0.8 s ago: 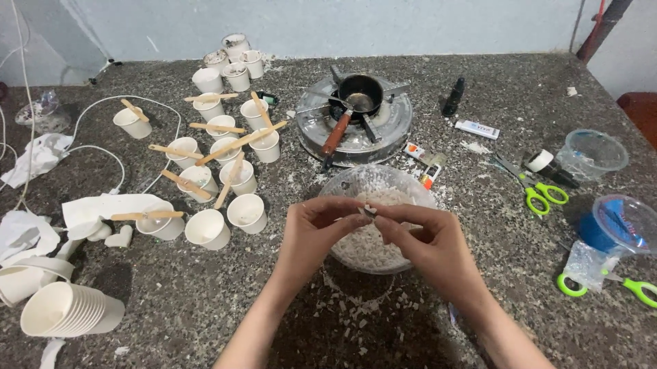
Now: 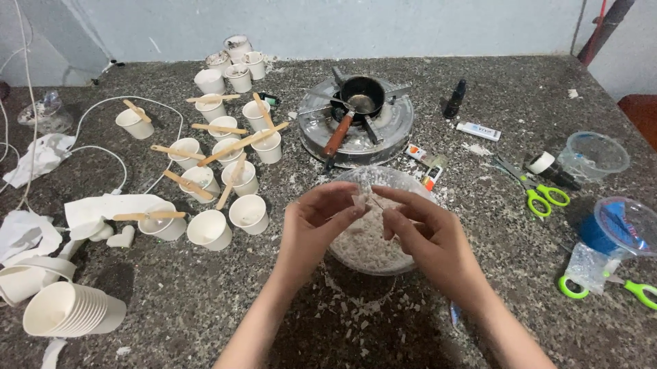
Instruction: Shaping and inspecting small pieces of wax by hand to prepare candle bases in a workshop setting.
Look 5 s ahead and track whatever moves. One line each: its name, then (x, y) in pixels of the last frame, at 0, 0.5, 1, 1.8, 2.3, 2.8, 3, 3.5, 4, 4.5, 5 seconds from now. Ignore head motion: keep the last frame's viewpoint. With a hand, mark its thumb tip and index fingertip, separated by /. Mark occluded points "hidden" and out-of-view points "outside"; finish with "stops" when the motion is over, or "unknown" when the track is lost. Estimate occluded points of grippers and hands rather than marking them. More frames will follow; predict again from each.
left hand: (362, 210)/(360, 189) (364, 210)/(363, 191) (366, 216)/(361, 190) (371, 214)/(359, 190) (373, 216)/(361, 196) (370, 215)/(362, 197) (370, 212)/(359, 190) (368, 217)/(367, 208) (368, 218)/(363, 195) (367, 213)/(366, 196) (365, 212)/(366, 202)
right hand: (393, 210)/(381, 190) (384, 217)/(373, 200) (378, 226)/(366, 205) (378, 222)/(372, 199) (382, 216)/(367, 210) (381, 212)/(375, 202) (377, 223)/(371, 203) (383, 220)/(376, 202) (384, 223)/(375, 203) (388, 224)/(374, 203) (383, 227)/(368, 201)

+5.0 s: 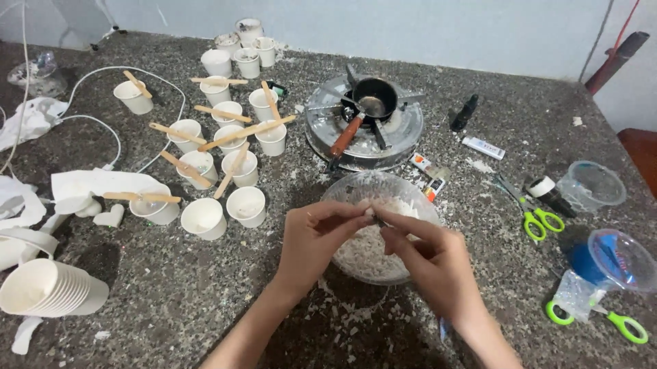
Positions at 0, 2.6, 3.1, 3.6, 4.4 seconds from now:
small dark metal blade: (378, 220) (383, 217) (384, 216) (374, 219) (398, 207)
left hand: (368, 221)/(370, 210) outside outside outside (376, 255)/(365, 225)
right hand: (384, 237)/(372, 209) (389, 225)/(384, 214) (389, 223)/(383, 213) (385, 225)/(375, 214) (406, 216)/(401, 206)

